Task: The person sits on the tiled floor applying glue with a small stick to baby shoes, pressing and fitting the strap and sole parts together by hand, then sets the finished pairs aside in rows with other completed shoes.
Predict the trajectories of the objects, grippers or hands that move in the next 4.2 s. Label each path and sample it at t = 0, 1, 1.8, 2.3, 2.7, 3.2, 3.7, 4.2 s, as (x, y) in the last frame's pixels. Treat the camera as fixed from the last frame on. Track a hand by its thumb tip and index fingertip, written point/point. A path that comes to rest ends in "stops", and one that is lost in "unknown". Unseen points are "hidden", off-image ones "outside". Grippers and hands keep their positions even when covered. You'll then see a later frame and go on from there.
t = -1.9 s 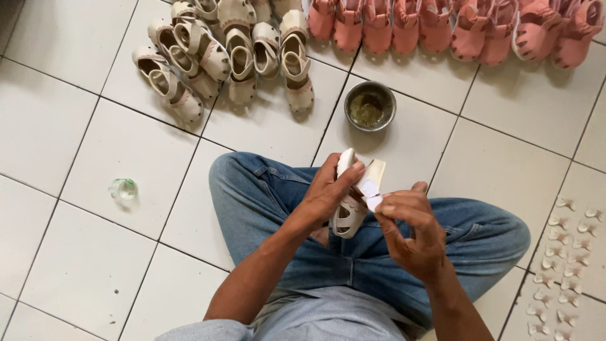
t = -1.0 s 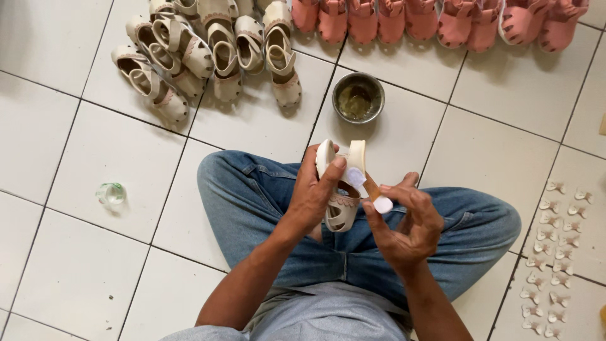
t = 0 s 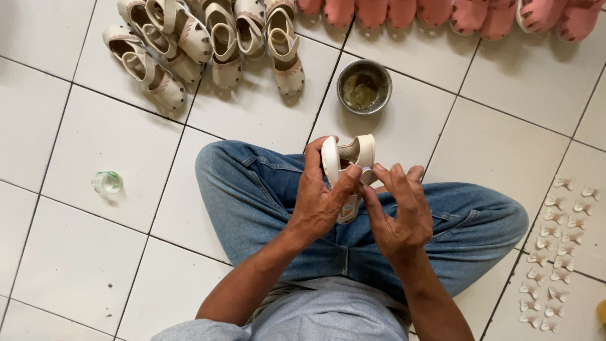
cream baby shoe with pink trim: (347, 175) (338, 184) (300, 171) (305, 162) (303, 163) (320, 185) (324, 195) (326, 196)
left hand: (356, 168)/(336, 140) (320, 160)/(339, 146) (269, 147)/(309, 141) (272, 135)/(314, 125) (279, 140)/(310, 130) (326, 190)/(313, 139) (307, 184)/(322, 144) (312, 185)/(322, 147)
right hand: (364, 188)/(394, 170) (348, 191)/(384, 150) (355, 117)/(369, 100) (366, 130)/(376, 117) (362, 134)/(368, 115) (345, 181)/(383, 127) (434, 225)/(360, 181) (425, 218)/(353, 180)

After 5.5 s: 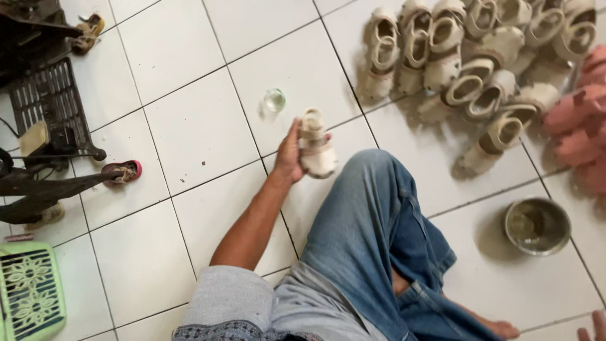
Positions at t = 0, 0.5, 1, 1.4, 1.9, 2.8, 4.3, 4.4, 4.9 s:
cream baby shoe with pink trim: (315, 145) (266, 99) (271, 107) (269, 100) stops
cream baby shoe with pink trim: (380, 69) (380, 69) (380, 69) (380, 69) (390, 118) (543, 329) (546, 324) (553, 330) (563, 329)
left hand: (296, 118)/(316, 120) (243, 73)/(262, 72) (296, 128)/(250, 102) (331, 104)/(321, 74) (386, 99)/(384, 108) (455, 307)/(481, 298) (507, 298)/(490, 314) (517, 294)/(494, 310) (513, 305)/(490, 316)
right hand: (602, 311)/(581, 286) (583, 282)/(552, 273) (591, 289)/(561, 289) (580, 318)/(599, 301) (518, 297)/(558, 294) (450, 321)/outside (475, 335)/outside (469, 334)/outside outside

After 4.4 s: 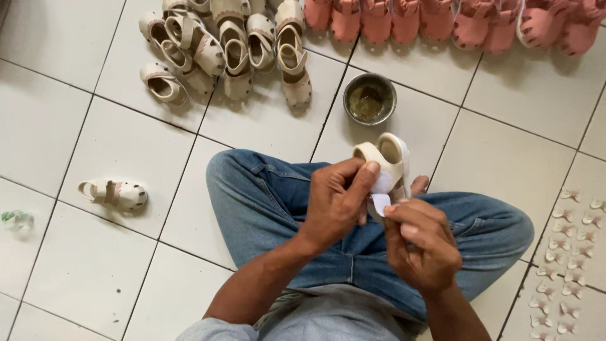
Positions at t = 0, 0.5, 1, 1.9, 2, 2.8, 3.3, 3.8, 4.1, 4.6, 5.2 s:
cream baby shoe with pink trim: (384, 174) (382, 170) (380, 169) (366, 171) (364, 170) (327, 186) (287, 171) (298, 159) (308, 168) (312, 178) (316, 181)
left hand: (376, 163)/(380, 185) (372, 175)/(376, 193) (376, 185)/(368, 201) (355, 186)/(357, 187) (339, 173)/(342, 179) (302, 161)/(317, 154) (260, 156)/(298, 149) (271, 141)/(317, 135) (286, 150)/(322, 139) (298, 164)/(313, 141) (292, 163)/(319, 144)
right hand: (384, 216)/(408, 225) (407, 211)/(462, 187) (401, 199)/(449, 175) (379, 199)/(423, 171) (360, 211)/(408, 175) (345, 190)/(378, 153) (357, 127)/(372, 108) (373, 137)/(382, 130) (361, 178)/(380, 140) (354, 198)/(367, 149) (402, 212)/(340, 178)

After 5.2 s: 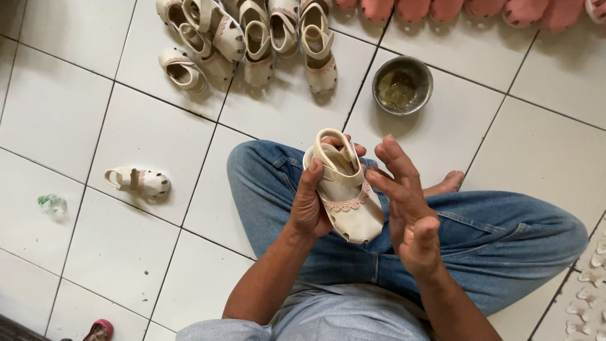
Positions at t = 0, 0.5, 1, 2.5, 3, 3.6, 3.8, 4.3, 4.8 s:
cream baby shoe with pink trim: (345, 188) (347, 183) (344, 186) outside outside outside stops
cream baby shoe with pink trim: (320, 60) (320, 60) (320, 60) (320, 60) (320, 60) (320, 60) (321, 75) (378, 118) (398, 133)
left hand: (316, 160)/(345, 139) (323, 161)/(340, 139) (332, 161)/(343, 145) (330, 142)/(333, 124) (333, 155)/(333, 139) (333, 85)/(320, 50) (328, 72)/(320, 50) (331, 125)/(329, 110) (368, 126)/(376, 140)
right hand: (438, 222)/(367, 179) (422, 225)/(370, 178) (379, 233)/(373, 178) (551, 170)/outside (583, 164)/outside (524, 160)/(576, 146) (536, 163)/(589, 148) (371, 156)/(417, 108) (384, 171)/(459, 114)

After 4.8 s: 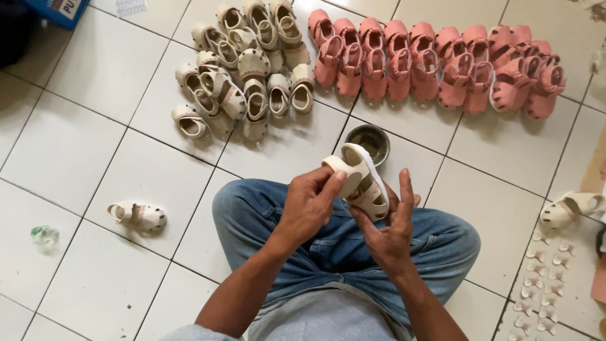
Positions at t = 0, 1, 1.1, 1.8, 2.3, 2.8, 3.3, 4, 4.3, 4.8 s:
cream baby shoe with pink trim: (360, 182) (359, 181) (358, 183) (355, 183) (358, 193) (330, 199) (302, 198) (306, 181) (320, 190) (329, 203)
left hand: (340, 175)/(347, 186) (357, 183)/(356, 196) (358, 187)/(355, 199) (357, 197)/(345, 211) (350, 192)/(350, 203) (320, 187)/(323, 169) (278, 174)/(307, 175) (282, 160)/(310, 155) (295, 173)/(316, 160) (302, 179)/(327, 164)
right hand: (353, 209)/(405, 169) (384, 209)/(423, 179) (382, 210)/(421, 182) (373, 209)/(412, 181) (369, 208)/(411, 172) (341, 211)/(378, 176) (350, 168)/(364, 150) (361, 172)/(372, 171) (342, 203)/(366, 165) (409, 240)/(362, 199)

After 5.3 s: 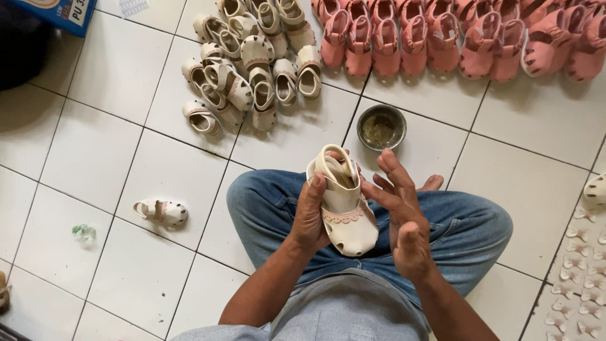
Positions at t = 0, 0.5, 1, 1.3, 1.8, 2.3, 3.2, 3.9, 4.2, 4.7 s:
cream baby shoe with pink trim: (344, 202) (342, 199) (358, 198) (272, 181) (203, 228) (175, 229) (155, 236) stops
cream baby shoe with pink trim: (199, 117) (199, 117) (199, 117) (199, 117) (199, 117) (199, 117) (227, 121) (398, 184) (408, 194) (414, 195)
left hand: (317, 175)/(343, 155) (326, 173)/(338, 158) (348, 167)/(353, 156) (248, 156)/(275, 139) (180, 222)/(187, 211) (171, 241)/(182, 227) (225, 131)/(226, 131) (373, 178)/(378, 164) (385, 189)/(390, 182) (395, 192)/(397, 188)
right hand: (416, 227)/(363, 188) (373, 245)/(368, 190) (404, 232)/(405, 187) (334, 5)/(318, 38) (299, 45)/(307, 65) (313, 52)/(314, 78) (446, 147)/(462, 119) (389, 199)/(444, 164) (397, 201)/(465, 171) (455, 187)/(484, 175)

